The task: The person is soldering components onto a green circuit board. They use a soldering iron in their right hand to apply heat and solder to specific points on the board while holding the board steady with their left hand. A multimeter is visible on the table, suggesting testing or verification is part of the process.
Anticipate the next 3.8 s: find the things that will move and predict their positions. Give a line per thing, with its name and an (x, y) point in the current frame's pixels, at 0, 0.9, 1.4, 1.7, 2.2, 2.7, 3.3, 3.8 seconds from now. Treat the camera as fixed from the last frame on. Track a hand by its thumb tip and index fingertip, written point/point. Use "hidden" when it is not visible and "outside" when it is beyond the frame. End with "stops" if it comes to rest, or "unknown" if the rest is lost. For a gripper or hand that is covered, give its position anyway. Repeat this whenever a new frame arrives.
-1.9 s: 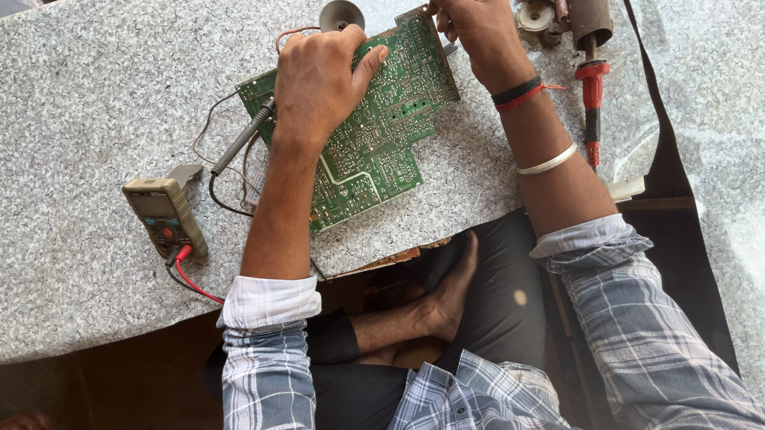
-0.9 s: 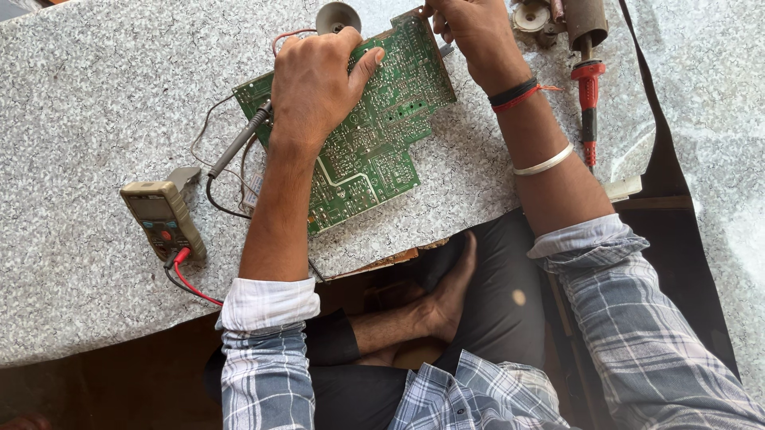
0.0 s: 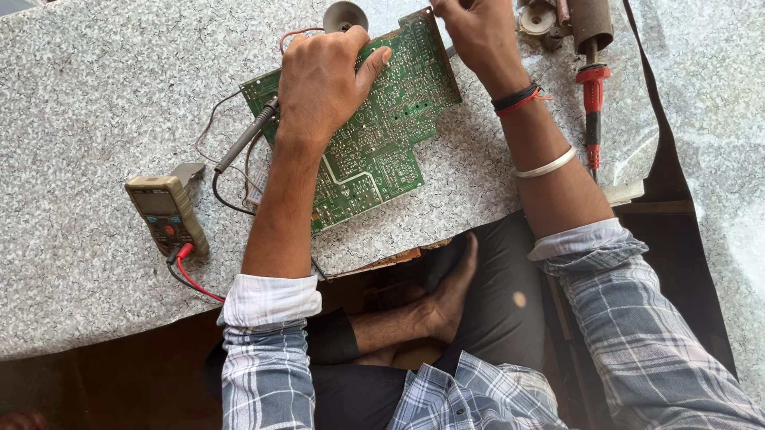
right hand: outside/(435, 4) outside/(424, 6) outside/(424, 2) (433, 3)/(425, 11) (426, 4)/(429, 11) (425, 5)/(427, 3) outside/(434, 6) outside/(431, 6)

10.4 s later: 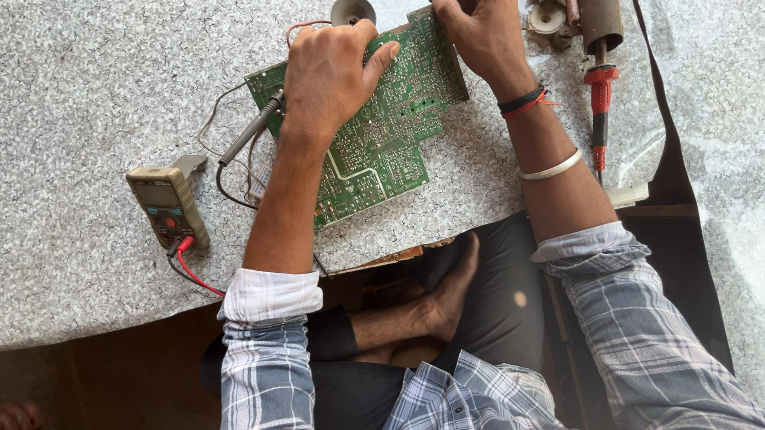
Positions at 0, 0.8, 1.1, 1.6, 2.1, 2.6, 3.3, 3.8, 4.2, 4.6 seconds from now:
right hand: outside/(445, 9) outside/(446, 13) outside/(446, 11) outside/(440, 4) outside/(442, 11) outside/(446, 5) outside/(447, 0) outside/(450, 6) (462, 17)/(459, 17) (458, 14)/(454, 18)

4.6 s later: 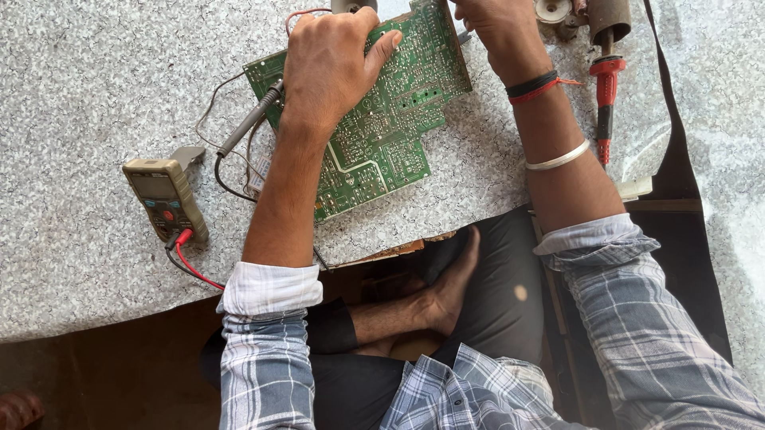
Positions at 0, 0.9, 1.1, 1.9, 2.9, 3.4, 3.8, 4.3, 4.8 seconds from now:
right hand: (462, 3)/(458, 8) outside outside outside/(440, 0) outside outside outside outside outside

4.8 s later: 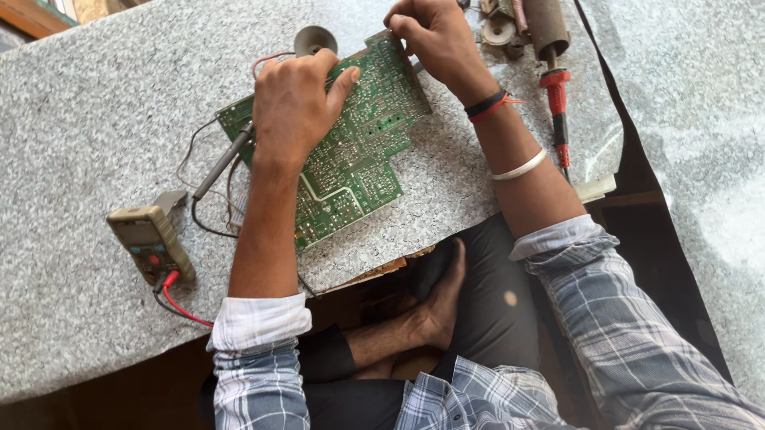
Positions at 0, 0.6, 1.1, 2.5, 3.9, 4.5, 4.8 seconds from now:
right hand: (397, 19)/(391, 22) (396, 20)/(391, 27) (390, 21)/(387, 27) (380, 29)/(375, 26) (393, 31)/(388, 34) (402, 31)/(392, 40) (392, 33)/(388, 40)

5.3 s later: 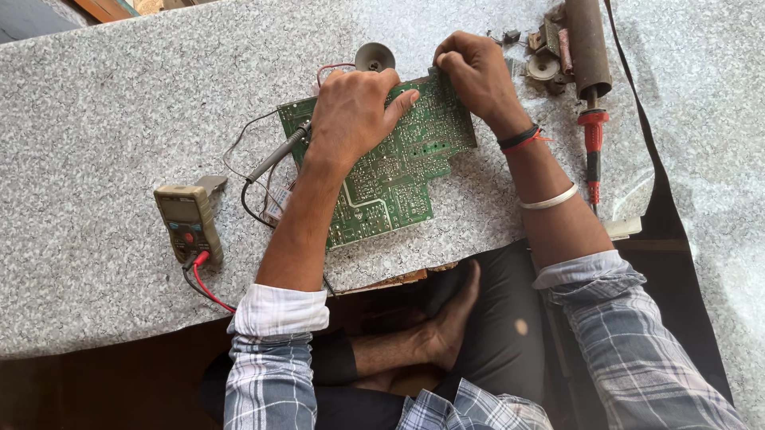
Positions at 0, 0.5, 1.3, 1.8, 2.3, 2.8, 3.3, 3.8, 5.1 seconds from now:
right hand: (447, 56)/(438, 64) (451, 53)/(443, 63) (448, 57)/(439, 64) (455, 53)/(443, 62) (449, 55)/(437, 63) (459, 51)/(447, 54) (443, 47)/(448, 49) (442, 46)/(446, 43) (446, 40)/(449, 38)

